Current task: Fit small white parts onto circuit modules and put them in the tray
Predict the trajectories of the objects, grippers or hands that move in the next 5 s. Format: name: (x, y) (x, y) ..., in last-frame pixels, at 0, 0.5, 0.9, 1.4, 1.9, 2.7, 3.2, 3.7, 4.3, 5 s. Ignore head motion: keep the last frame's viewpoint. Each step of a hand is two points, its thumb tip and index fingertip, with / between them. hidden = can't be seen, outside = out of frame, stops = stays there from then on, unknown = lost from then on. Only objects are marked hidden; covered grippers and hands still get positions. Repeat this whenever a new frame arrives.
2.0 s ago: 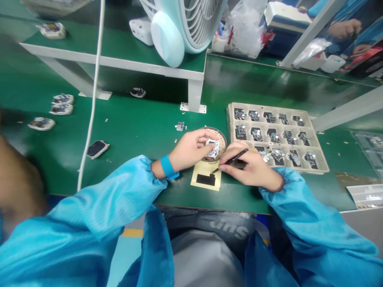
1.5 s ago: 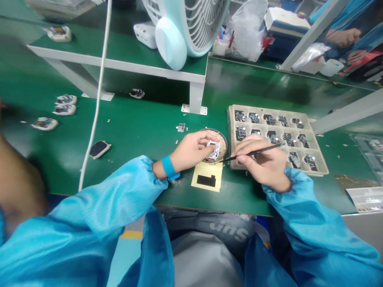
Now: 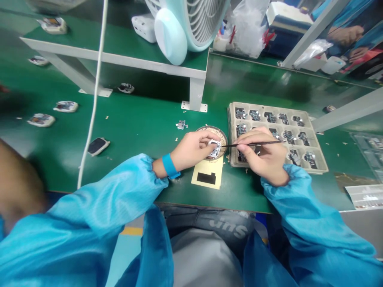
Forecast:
black tweezers: (253, 144) (254, 149) (252, 148) (247, 154) (254, 151) (251, 136) (269, 137) (257, 145) (287, 119) (263, 124)
white plastic device housing: (214, 148) (214, 149) (215, 149) (214, 144) (217, 147) (220, 151) (217, 147) (215, 143) (207, 132) (212, 140)
small circuit module: (241, 129) (241, 129) (241, 129) (241, 129) (241, 129) (241, 129) (241, 129) (241, 129) (241, 129) (250, 122)
left hand: (218, 147)/(220, 142) (219, 147)/(220, 142) (218, 147)/(220, 142) (217, 143)/(220, 135) (219, 146)/(223, 138) (218, 151)/(230, 140) (223, 147)/(226, 137) (219, 136)/(221, 130) (214, 137)/(214, 118) (216, 127)/(218, 131)
right hand: (238, 146)/(239, 146) (235, 151)/(238, 149) (234, 150)/(235, 149) (231, 153)/(229, 151) (235, 153)/(236, 150) (239, 133)/(240, 134) (254, 137)/(256, 134) (238, 149)/(241, 146) (278, 118)/(266, 121) (250, 126)/(253, 118)

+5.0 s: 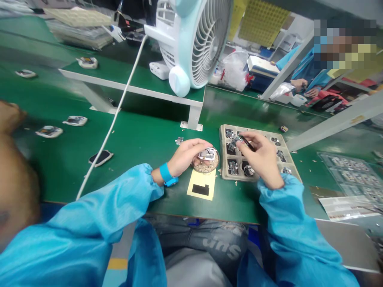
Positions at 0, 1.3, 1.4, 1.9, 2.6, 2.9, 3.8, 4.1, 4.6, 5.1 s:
black tweezers: (247, 143) (236, 152) (235, 152) (232, 152) (232, 151) (235, 153) (235, 154) (238, 156) (228, 163) (223, 156)
white plastic device housing: (207, 154) (219, 148) (219, 148) (222, 151) (227, 153) (231, 153) (234, 153) (234, 156) (227, 158) (179, 125)
small circuit module: (237, 141) (219, 157) (218, 157) (217, 155) (217, 155) (217, 155) (217, 153) (205, 144) (188, 133) (176, 124)
left hand: (211, 144)/(212, 147) (216, 153)/(213, 152) (215, 155)/(212, 154) (218, 166)/(215, 136) (218, 161)/(221, 146) (220, 162)/(220, 147) (217, 157)/(219, 152) (216, 160)/(222, 156) (214, 161)/(218, 158) (177, 126)/(175, 125)
right hand: (237, 144)/(239, 138) (221, 159)/(222, 160) (220, 158)/(222, 160) (221, 157)/(222, 160) (221, 156)/(224, 162) (220, 158)/(225, 149) (219, 157)/(220, 155) (225, 157)/(225, 157) (222, 163)/(217, 161) (218, 156)/(215, 155)

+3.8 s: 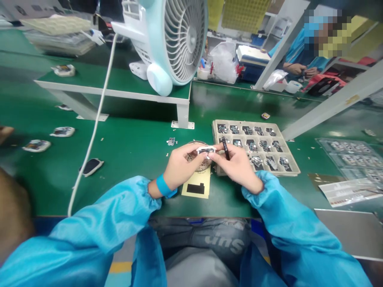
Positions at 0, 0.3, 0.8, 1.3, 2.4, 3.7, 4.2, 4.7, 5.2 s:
black tweezers: (226, 149) (228, 152) (220, 159) (216, 152) (226, 150) (224, 154) (223, 158) (221, 157) (223, 155)
white plastic device housing: (206, 151) (205, 154) (203, 156) (165, 125) (146, 103) stops
small circuit module: (206, 151) (194, 143) (178, 132) (166, 124) hidden hidden hidden hidden hidden
left hand: (207, 154)/(210, 149) (207, 157)/(212, 153) (205, 159)/(209, 155) (167, 126)/(165, 126) (203, 173)/(209, 147) (196, 171)/(203, 142) (197, 173)/(200, 141) (196, 171)/(203, 148) (200, 167)/(204, 150)
right hand: (209, 155)/(211, 152) (215, 154)/(215, 154) (213, 160)/(209, 158) (210, 153)/(208, 153) (219, 150)/(216, 148) (216, 154)/(213, 152) stops

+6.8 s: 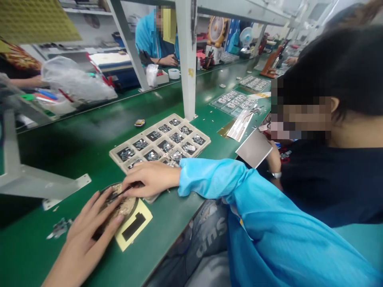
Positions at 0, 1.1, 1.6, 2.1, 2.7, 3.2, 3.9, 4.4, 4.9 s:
black tweezers: (129, 188) (133, 187) (134, 187) (134, 190) (135, 192) (135, 193) (133, 196) (142, 157) (144, 157)
left hand: (119, 218)/(125, 195) (119, 222)/(119, 196) (123, 220)/(119, 193) (101, 218)/(104, 197) (74, 230)/(81, 220) (75, 223)/(83, 215) (79, 218)/(85, 213) (114, 142)/(110, 141) (107, 150)/(110, 150)
right hand: (124, 193)/(124, 191) (126, 196)/(125, 194) (119, 201)/(123, 197) (119, 206)/(126, 201) (121, 207)/(129, 203) (122, 208)/(128, 204) (124, 210)/(128, 204) (130, 161)/(128, 163) (142, 158)/(136, 160)

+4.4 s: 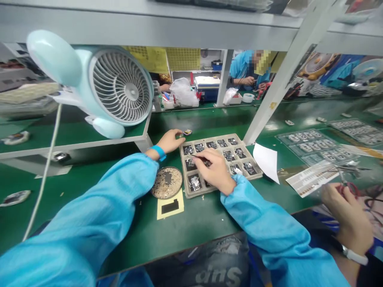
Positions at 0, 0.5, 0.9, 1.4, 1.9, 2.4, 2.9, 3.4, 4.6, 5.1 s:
black tweezers: (202, 159) (201, 158) (210, 150) (216, 160) (213, 149) (186, 183) (185, 185) (190, 174) (189, 185) (189, 185)
white plastic device housing: hidden (41, 235) (41, 235) (90, 209) (138, 184) (157, 181) (164, 187) (163, 187) (156, 180) (157, 185)
left hand: (187, 138)/(184, 135) (182, 142)/(182, 142) (112, 204)/(117, 199) (61, 223)/(68, 214) (141, 182)/(150, 172) (162, 176)/(165, 174) (169, 183)/(171, 180) (170, 185)/(170, 180) (164, 181)/(163, 170) (164, 187)/(167, 177)
right hand: (194, 158)/(192, 159) (200, 159)/(195, 158) (209, 148)/(203, 149) (220, 144)/(206, 160) (204, 150)/(204, 147) (178, 192)/(178, 190) (178, 193)/(178, 190) (183, 178)/(183, 177) (181, 193)/(180, 193) (181, 194)/(180, 192)

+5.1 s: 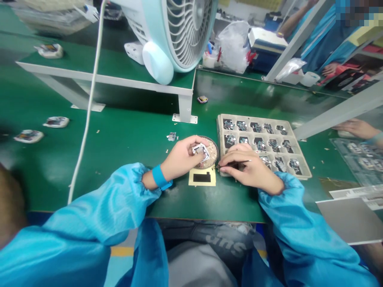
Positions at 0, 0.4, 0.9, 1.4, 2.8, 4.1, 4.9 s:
black tweezers: (233, 163) (234, 164) (246, 160) (241, 161) (238, 140) (234, 151) (232, 149)
white plastic device housing: (200, 152) (201, 152) (202, 153) (203, 155) (207, 163) (214, 153) (214, 153)
small circuit module: (229, 141) (229, 141) (229, 141) (229, 141) (229, 141) (216, 154) (216, 153)
left hand: (205, 157)/(209, 146) (205, 157)/(209, 147) (209, 154)/(209, 146) (209, 155)/(210, 149) (218, 164)/(213, 160) (213, 161)/(219, 144) (215, 160)/(221, 143)
right hand: (222, 169)/(221, 167) (222, 170)/(222, 168) (230, 162)/(230, 161) (229, 163)/(227, 163) (230, 141)/(232, 136) (221, 157)/(224, 163) (221, 153)/(227, 165)

